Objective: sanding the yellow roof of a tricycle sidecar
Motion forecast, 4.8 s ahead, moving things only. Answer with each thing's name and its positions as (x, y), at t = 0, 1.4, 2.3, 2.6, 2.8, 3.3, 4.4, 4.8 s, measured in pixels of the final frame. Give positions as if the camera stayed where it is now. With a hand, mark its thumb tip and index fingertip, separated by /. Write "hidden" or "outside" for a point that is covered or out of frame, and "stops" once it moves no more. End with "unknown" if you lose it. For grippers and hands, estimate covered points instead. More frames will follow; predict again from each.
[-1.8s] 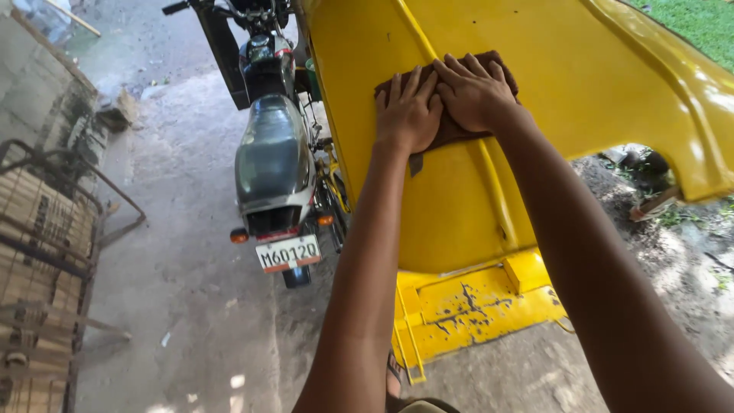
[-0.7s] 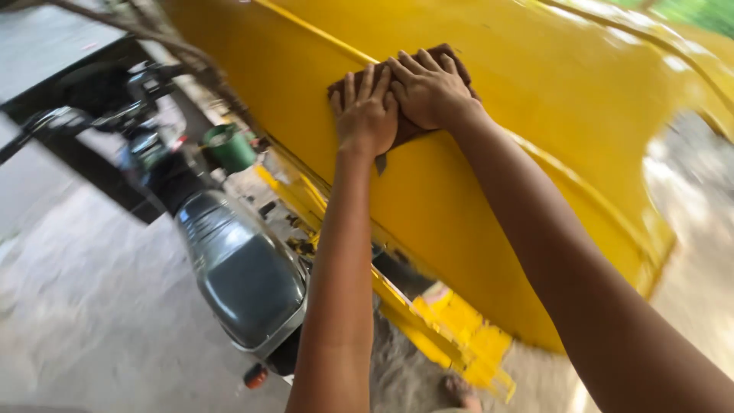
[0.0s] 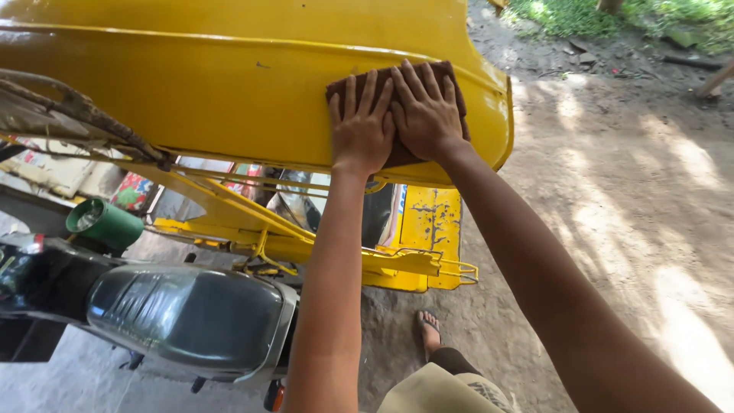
brown sanding pad: (398, 115) (409, 19) (318, 120) (277, 128) (285, 102) (372, 26) (385, 85) (403, 140)
left hand: (390, 114)/(390, 79) (401, 9)/outside (309, 118)/(315, 86) (268, 127)/(269, 95) (274, 98)/(276, 68) (368, 18)/outside (381, 75)/(388, 49) (402, 139)/(414, 107)
right hand: (393, 105)/(396, 66) (411, 4)/outside (315, 108)/(326, 75) (271, 117)/(278, 82) (276, 89)/(284, 58) (374, 14)/outside (391, 72)/(402, 45) (408, 129)/(423, 96)

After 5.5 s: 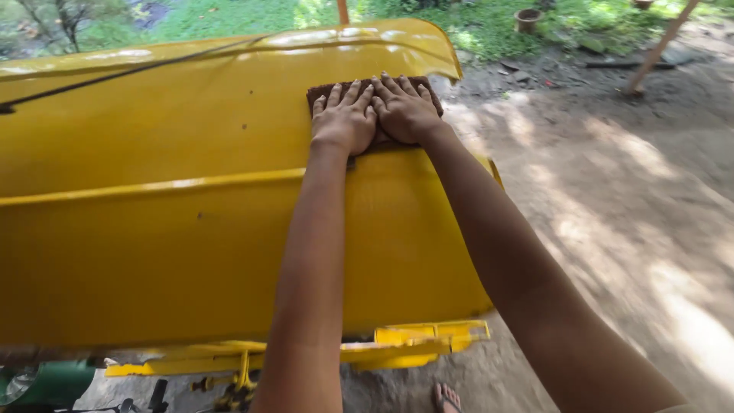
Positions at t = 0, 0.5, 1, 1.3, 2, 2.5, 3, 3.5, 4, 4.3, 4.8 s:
brown sanding pad: (375, 114) (377, 54) (380, 69) (365, 110) (316, 239) (289, 155) (300, 76) (321, 107) (369, 221) (383, 249) (370, 201)
left hand: (372, 108)/(369, 85) (374, 44)/(370, 25) (377, 62)/(372, 41) (360, 106)/(354, 82) (307, 240)/(302, 201) (278, 154)/(276, 124) (292, 72)/(288, 53) (311, 105)/(307, 81) (364, 222)/(357, 183) (381, 246)/(375, 206) (370, 198)/(359, 166)
right hand: (375, 114)/(372, 89) (376, 44)/(375, 27) (379, 55)/(379, 35) (363, 98)/(362, 75) (307, 236)/(309, 192) (281, 151)/(284, 118) (296, 74)/(293, 52) (316, 102)/(314, 76) (365, 212)/(367, 171) (379, 239)/(384, 194) (373, 187)/(369, 155)

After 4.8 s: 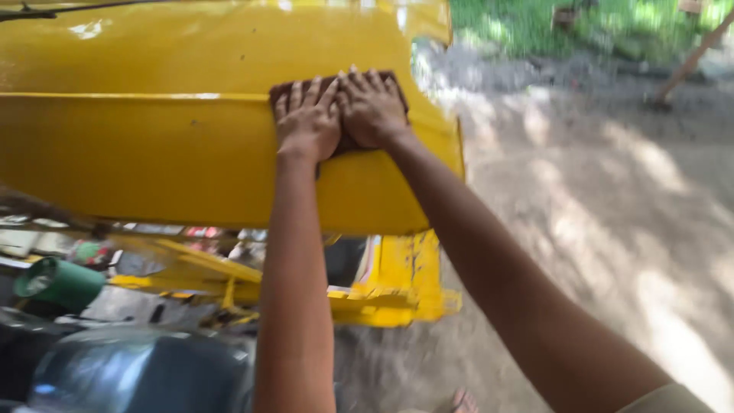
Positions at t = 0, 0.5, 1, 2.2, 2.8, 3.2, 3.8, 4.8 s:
brown sanding pad: (339, 112) (345, 72) (373, 8) outside outside outside outside (105, 3)
left hand: (337, 104)/(333, 79) (346, 66)/(335, 45) outside outside outside outside outside outside/(80, 9)
right hand: (342, 98)/(344, 73) (348, 59)/(339, 38) outside outside outside outside outside outside

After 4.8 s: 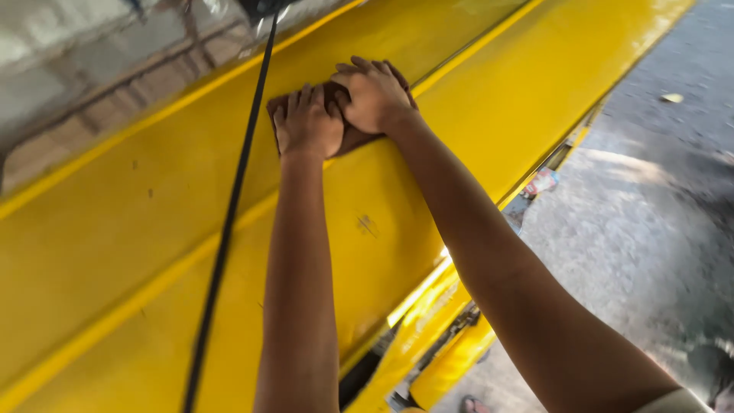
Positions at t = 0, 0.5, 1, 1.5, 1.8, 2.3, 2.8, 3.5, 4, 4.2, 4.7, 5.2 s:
brown sanding pad: (342, 111) (360, 140) (377, 233) (404, 278) (408, 240) (408, 127) (400, 91) (428, 157) (459, 179) (468, 151) (470, 69) (476, 68)
left hand: (333, 103)/(319, 84) (351, 137)/(326, 115) (372, 232)/(347, 198) (402, 278)/(373, 237) (407, 243)/(376, 202) (405, 119)/(381, 96) (399, 82)/(374, 65) (429, 156)/(405, 127) (460, 180)/(437, 145) (469, 152)/(445, 119) (476, 60)/(449, 45) (479, 61)/(454, 44)
right hand: (338, 99)/(332, 77) (355, 128)/(343, 105) (377, 223)/(363, 182) (409, 271)/(392, 226) (408, 228)/(391, 187) (404, 108)/(388, 91) (396, 73)/(382, 60) (432, 147)/(415, 113) (465, 170)/(451, 131) (473, 141)/(460, 106) (472, 51)/(453, 37) (477, 52)/(462, 38)

